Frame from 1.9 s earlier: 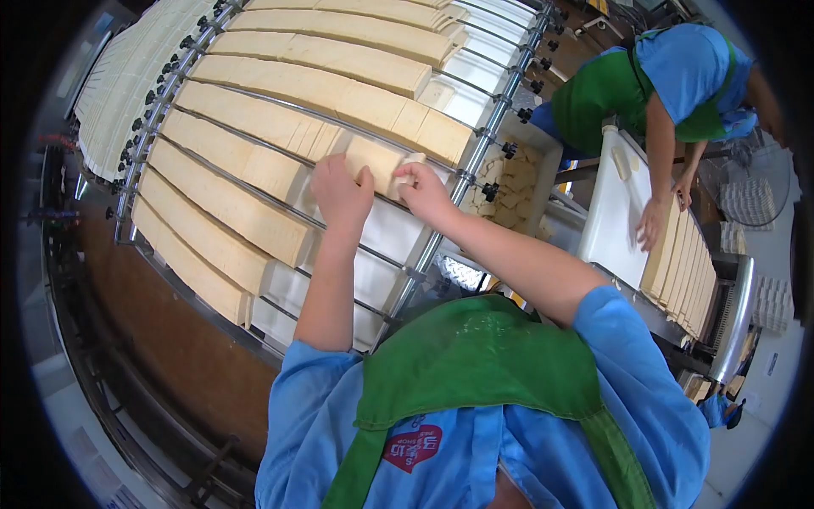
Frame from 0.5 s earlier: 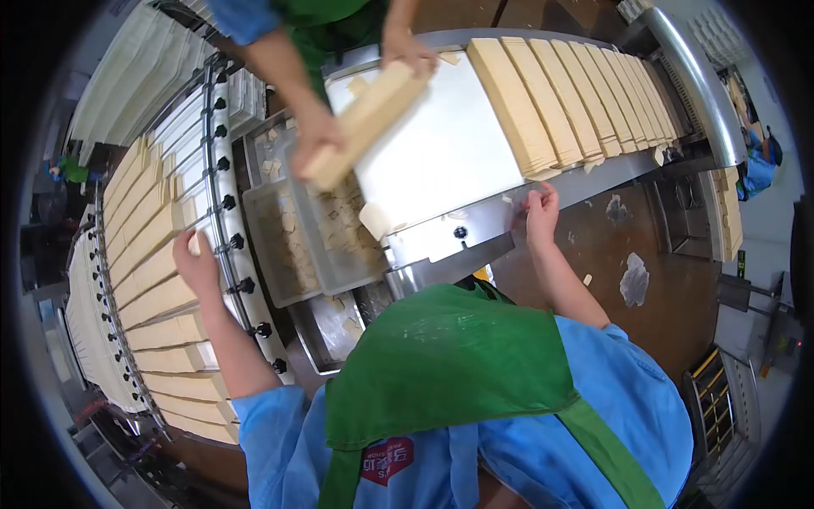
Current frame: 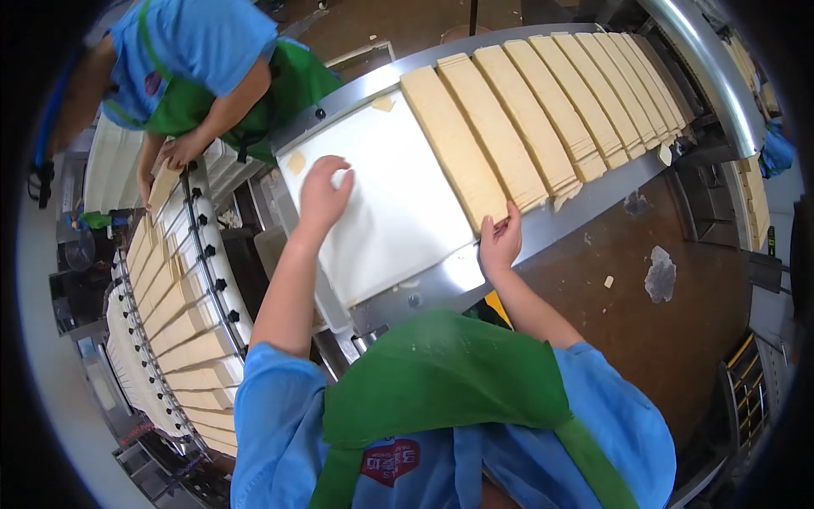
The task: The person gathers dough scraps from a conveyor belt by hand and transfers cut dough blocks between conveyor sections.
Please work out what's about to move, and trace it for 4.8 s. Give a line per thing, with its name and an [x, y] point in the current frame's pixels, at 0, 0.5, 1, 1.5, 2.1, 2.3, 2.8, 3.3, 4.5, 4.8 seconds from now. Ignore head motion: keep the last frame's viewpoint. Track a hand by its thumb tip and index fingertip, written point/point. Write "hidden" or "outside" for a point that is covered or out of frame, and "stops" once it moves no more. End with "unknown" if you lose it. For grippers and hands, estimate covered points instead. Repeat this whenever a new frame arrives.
long sliced dough block 1: [455, 146] [458, 147] [364, 212] [306, 295] [261, 407] [242, 409] [224, 414] [215, 415] [213, 402] [213, 402]
short stack of dough slices 2: hidden hidden hidden hidden hidden hidden hidden [248, 406] [236, 421] [233, 421]
dough end scrap 2: hidden hidden hidden hidden [293, 408] [266, 408] [270, 390] hidden hidden hidden
left hand: [350, 172]/[345, 166] [448, 95]/[419, 71] [324, 179]/[290, 181] [260, 304]/[252, 309] [229, 399]/[231, 398] [232, 400]/[229, 401] [256, 408]/[244, 404] [249, 413]/[236, 407] [240, 420]/[225, 416] [235, 417]/[225, 414]
right hand: [487, 218]/[509, 204] [486, 221]/[506, 201] [432, 247]/[439, 212] [380, 282]/[358, 245] [293, 413]/[279, 395] [266, 416]/[257, 398] [271, 391]/[260, 375] [348, 344]/[335, 331] [354, 340]/[351, 336] [348, 344]/[345, 338]

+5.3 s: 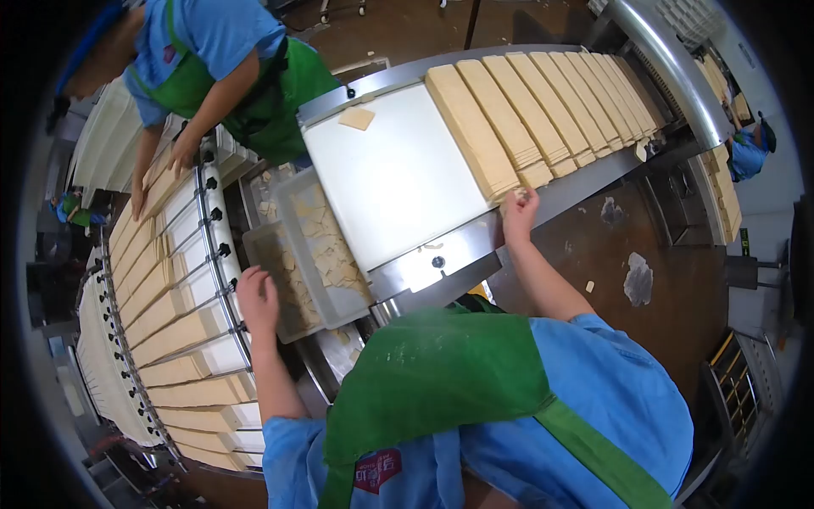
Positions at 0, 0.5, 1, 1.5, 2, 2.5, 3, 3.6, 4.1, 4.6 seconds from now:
long sliced dough block 2: [472, 131] [465, 131] [464, 142] [393, 188] [296, 272] [242, 346] [209, 366] [198, 377] stops
short stack of dough slices 3: hidden hidden hidden hidden hidden hidden [193, 407] [220, 442] [214, 441] [210, 436]
dough end scrap 3: hidden hidden hidden hidden hidden hidden [249, 344] [259, 423] [254, 421] [245, 421]
left hand: [267, 281]/[263, 275] [410, 131]/[408, 118] [449, 95]/[425, 76] [346, 178]/[318, 185] [227, 285]/[221, 291] [202, 355]/[206, 360] [233, 367]/[223, 362] [234, 421]/[235, 419] [232, 419]/[226, 421] [211, 414]/[209, 410]
right hand: [507, 195]/[521, 189] [489, 198]/[508, 185] [490, 197]/[506, 180] [461, 211]/[459, 168] [365, 257]/[356, 224] [259, 343]/[248, 329] [246, 352]/[240, 333] [262, 422]/[255, 418] [256, 422]/[249, 416] [247, 424]/[243, 416]

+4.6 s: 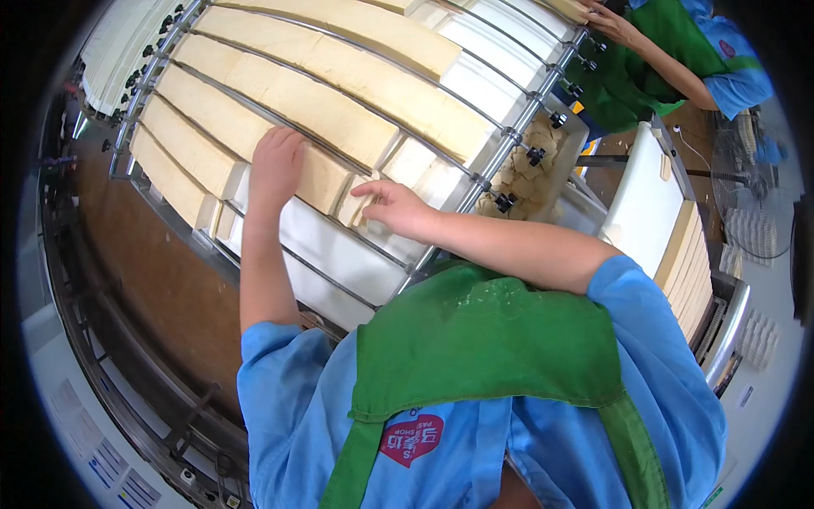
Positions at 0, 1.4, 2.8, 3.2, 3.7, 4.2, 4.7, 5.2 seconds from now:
long sliced dough block 3: [683, 273] [683, 273] [655, 231] [631, 229] [528, 236] [363, 277] [285, 236] [284, 218]
short stack of dough slices 3: [320, 181] [613, 212] hidden hidden hidden hidden hidden hidden
dough end scrap 4: hidden hidden hidden hidden hidden [447, 327] [376, 277] [553, 241]
left hand: [301, 144]/[301, 136] [638, 233]/[644, 224] [676, 197]/[677, 173] [636, 197]/[621, 175] [427, 169]/[411, 165] [270, 214]/[261, 206] [317, 266]/[311, 260] [437, 245]/[439, 240]
right hand: [364, 215]/[353, 197] [639, 300]/[641, 296] [656, 283]/[659, 278] [646, 275]/[659, 254] [594, 283]/[600, 252] [446, 335]/[432, 301] [385, 285]/[373, 257] [567, 285]/[566, 273]

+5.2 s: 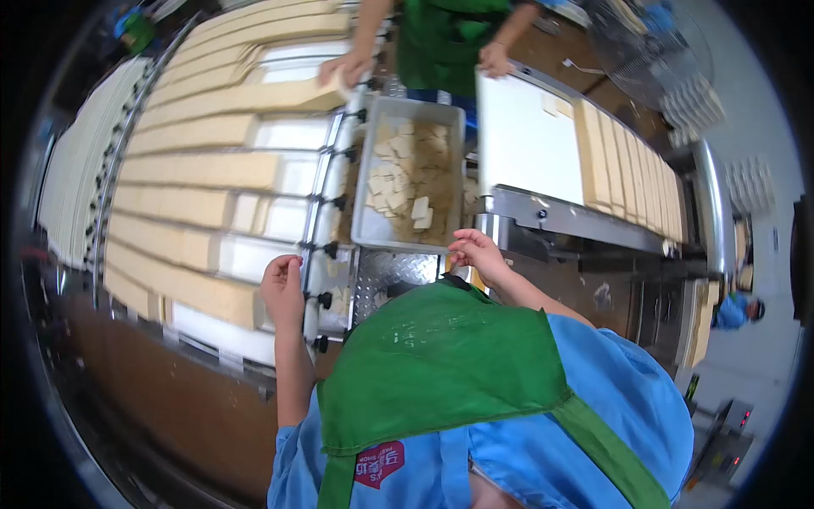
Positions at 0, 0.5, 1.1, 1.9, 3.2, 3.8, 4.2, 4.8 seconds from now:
long sliced dough block 4: [593, 155] [593, 155] [578, 149] [534, 145] [241, 349] [210, 334] [192, 327] [163, 309]
dough end scrap 5: hidden hidden hidden hidden [295, 381] [255, 361] [232, 347] [410, 210]
left hand: [295, 260]/[297, 256] [472, 178]/[473, 173] [574, 122]/[574, 115] [522, 106]/[496, 90] [172, 317]/[177, 317] [157, 307]/[155, 309] [155, 303]/[150, 304] [250, 265]/[252, 265]
right hand: [459, 243]/[455, 233] [587, 212]/[592, 210] [588, 199]/[593, 199] [576, 188]/[578, 168] [302, 376]/[292, 374] [253, 354]/[253, 356] [244, 363]/[239, 355] [423, 239]/[417, 241]

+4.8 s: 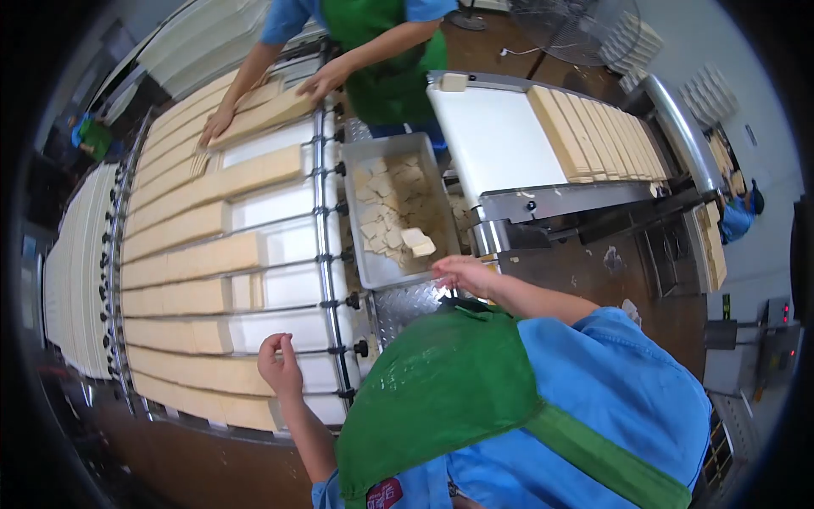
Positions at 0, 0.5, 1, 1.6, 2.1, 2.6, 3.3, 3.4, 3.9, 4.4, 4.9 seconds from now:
long sliced dough block 5: [560, 134] [560, 134] [536, 143] [534, 153] [498, 152] [457, 165] [283, 201] [286, 198] [274, 198] [243, 186] [243, 186]
short stack of dough slices 4: hidden hidden hidden hidden hidden hidden hidden hidden [309, 163] [276, 224] [255, 231]
dough end scrap 6: hidden hidden hidden hidden hidden hidden [345, 173] [331, 178] [375, 173] hidden hidden
left hand: [284, 336]/[286, 336] [382, 244]/[382, 245] [509, 156]/[505, 157] [548, 105]/[542, 87] [489, 109]/[464, 97] [424, 136]/[394, 136] [248, 207]/[238, 203] [271, 198]/[258, 192] [329, 182]/[306, 180] [297, 236]/[270, 229] [266, 228]/[240, 225]
right hand: [438, 264]/[432, 268] [519, 215]/[514, 214] [572, 173]/[578, 173] [567, 175]/[573, 172] [560, 170]/[555, 152] [523, 168]/[517, 137] [347, 175]/[342, 171] [333, 179]/[330, 175] [378, 177]/[375, 168] [453, 233]/[451, 225] [469, 228]/[465, 220]

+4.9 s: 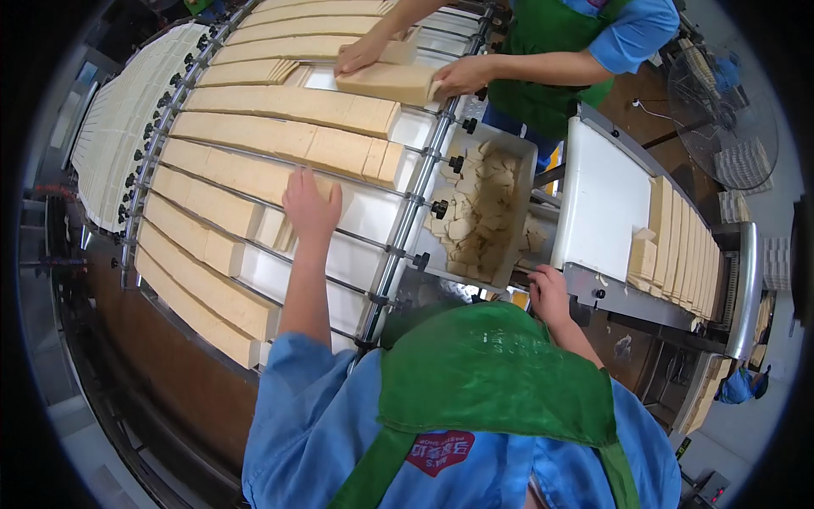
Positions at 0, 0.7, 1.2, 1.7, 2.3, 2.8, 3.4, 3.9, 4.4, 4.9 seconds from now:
long sliced dough block 6: [660, 234] [660, 234] [660, 234] [627, 221] [629, 224] [598, 196] [492, 223] [329, 313] [281, 295] [315, 289]
short stack of dough slices 4: [324, 192] [395, 153] [391, 199] hidden hidden hidden hidden hidden hidden hidden
dough end scrap 7: hidden hidden hidden hidden hidden hidden [559, 243] [405, 332] [374, 315] [619, 251]
left hand: [337, 183]/[309, 167] [392, 156]/[369, 133] [486, 174]/[485, 163] [613, 198]/[611, 192] [651, 187]/[647, 164] [578, 162]/[553, 148] [370, 168]/[357, 173] [257, 265]/[252, 267] [283, 278]/[282, 276] [423, 229]/[420, 229]
right hand: [532, 286]/[532, 277] [537, 291]/[538, 285] [581, 281]/[584, 274] [635, 271]/[640, 270] [638, 268]/[641, 264] [635, 241]/[637, 213] [559, 254]/[557, 218] [409, 336]/[389, 307] [376, 315]/[359, 298] [605, 271]/[616, 266]

